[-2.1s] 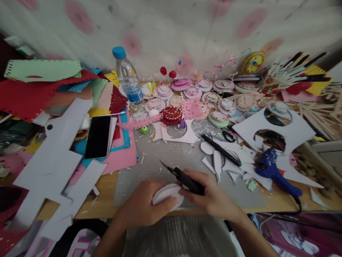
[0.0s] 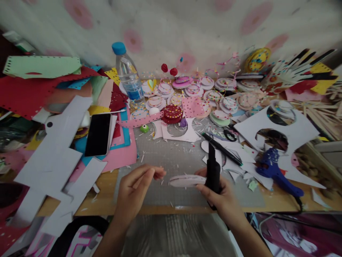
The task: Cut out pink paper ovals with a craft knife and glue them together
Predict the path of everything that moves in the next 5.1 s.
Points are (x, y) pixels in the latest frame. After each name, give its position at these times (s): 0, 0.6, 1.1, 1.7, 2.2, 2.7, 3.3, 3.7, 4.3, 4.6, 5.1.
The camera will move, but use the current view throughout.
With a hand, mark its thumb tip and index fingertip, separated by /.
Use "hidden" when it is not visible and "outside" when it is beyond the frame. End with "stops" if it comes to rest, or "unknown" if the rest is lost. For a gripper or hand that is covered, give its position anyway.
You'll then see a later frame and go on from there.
stack of pale pink paper ovals: (187, 181) (181, 189) (168, 179) (173, 179) (168, 182) (158, 176) (141, 183) (157, 176) (162, 178) (149, 182) (156, 181)
black craft knife: (213, 176) (206, 174) (208, 170) (197, 174) (192, 167) (181, 191) (204, 172) (178, 192) (183, 190) (211, 168) (181, 192)
left hand: (153, 170)/(162, 172) (168, 171)/(183, 190) (164, 174)/(167, 168) (166, 183)/(170, 179) (171, 173)/(173, 188) (160, 167)/(157, 190) (147, 174)/(141, 201) (158, 168)/(153, 191) (163, 170)/(159, 191) (152, 173)/(147, 198) (157, 173)/(151, 199)
right hand: (195, 182)/(197, 180) (188, 185)/(189, 181) (193, 171)/(191, 175) (188, 171)/(183, 173) (182, 175)/(182, 173) (182, 200)/(184, 194) (198, 178)/(200, 177) (179, 202)/(184, 195) (182, 198)/(186, 190) (205, 175)/(207, 173) (179, 201)/(184, 196)

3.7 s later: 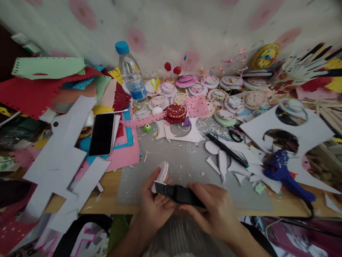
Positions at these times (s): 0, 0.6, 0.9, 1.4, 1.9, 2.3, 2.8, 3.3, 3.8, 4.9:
stack of pale pink paper ovals: (160, 177) (165, 178) (152, 183) (159, 182) (160, 188) (176, 179) (175, 189) (175, 185) (168, 178) (181, 178)
black craft knife: (182, 194) (186, 191) (216, 169) (184, 193) (204, 168) (200, 176) (199, 179) (202, 178) (204, 172) (196, 164)
left hand: (161, 168)/(156, 192) (166, 171)/(162, 192) (155, 174)/(150, 199) (161, 174)/(154, 200) (164, 183)/(163, 191) (170, 169)/(171, 182) (166, 194)/(177, 165) (184, 191)/(185, 166) (174, 177)/(178, 162) (181, 157)/(197, 170)
right hand: (182, 203)/(187, 197) (186, 199)/(190, 191) (209, 176)/(211, 174) (183, 203)/(187, 198) (200, 171)/(201, 180) (185, 179)/(188, 177) (185, 182)/(185, 180) (188, 180)/(186, 179) (192, 173)/(190, 171) (185, 182)/(193, 196)

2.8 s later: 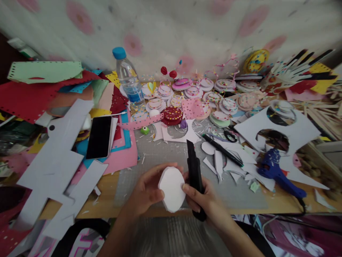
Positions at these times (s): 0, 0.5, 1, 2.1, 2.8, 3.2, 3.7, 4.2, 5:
stack of pale pink paper ovals: (173, 189) (172, 186) (166, 179) (178, 179) (171, 169) (167, 165) stops
black craft knife: (196, 179) (199, 179) (201, 173) (194, 165) stops
small pale paper circle: (208, 148) (208, 148) (208, 148) (208, 148) (207, 145) (205, 150) (167, 164) (168, 164) hidden
left hand: (163, 194)/(174, 166) (181, 192)/(181, 166) (171, 178)/(174, 163) (178, 158)/(192, 170) (171, 170)/(174, 153) (170, 163)/(162, 146) (152, 189)/(164, 175) (152, 186)/(166, 173) (164, 177)/(167, 176)
right hand: (182, 183)/(182, 181) (185, 181)/(183, 180) (189, 174)/(187, 172) (182, 183)/(191, 196) (208, 149)/(209, 152) (206, 159)/(197, 150) (179, 175)/(167, 164) (190, 173)/(181, 167) (200, 173)/(188, 156)

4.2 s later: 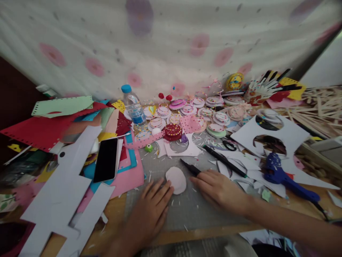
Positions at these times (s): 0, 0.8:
left hand: (163, 206)/(175, 189) (174, 193)/(177, 192)
right hand: (199, 186)/(189, 181) (209, 186)/(194, 170)

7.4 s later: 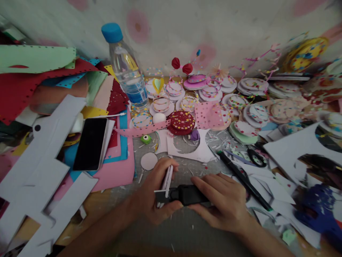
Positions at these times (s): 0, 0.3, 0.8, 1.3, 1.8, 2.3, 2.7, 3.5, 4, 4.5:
stack of pale pink paper ovals: (166, 185) (163, 187) (167, 176) (165, 178) (163, 179) (163, 180) (164, 180) (163, 179) (163, 179) (176, 181)
black craft knife: (188, 194) (188, 195) (190, 192) (191, 193) (190, 193) (190, 193) (190, 195) (191, 192) (214, 169) (209, 173)
left hand: (182, 210)/(180, 165) (182, 209)/(176, 166) (180, 209)/(176, 158) (177, 206)/(175, 163) (177, 207)/(173, 167) (176, 204)/(174, 172) (177, 213)/(175, 169) (173, 198)/(173, 172) (172, 191)/(172, 175) (174, 176)/(179, 163)
right hand: (189, 203)/(191, 182) (190, 202)/(192, 181) (191, 200)/(193, 181) (192, 200)/(192, 181) (191, 201)/(192, 182) (191, 201)/(191, 181) (191, 203)/(191, 183) (190, 201)/(193, 181) (209, 174)/(207, 167) (187, 185)/(186, 179)

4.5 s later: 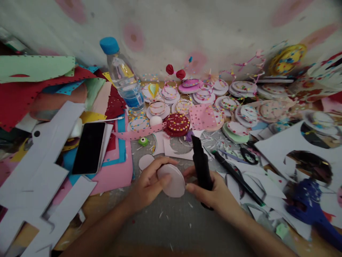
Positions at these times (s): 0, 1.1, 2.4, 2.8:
stack of pale pink paper ovals: (172, 181) (165, 176) hidden (157, 172)
black craft knife: (203, 171) (201, 170) (187, 184) (189, 184)
left hand: (170, 175)/(175, 163) (178, 189)/(168, 162) unknown
right hand: (182, 183)/(182, 178) (185, 175)/(184, 174) (185, 191)/(187, 180) (185, 191)/(188, 179)

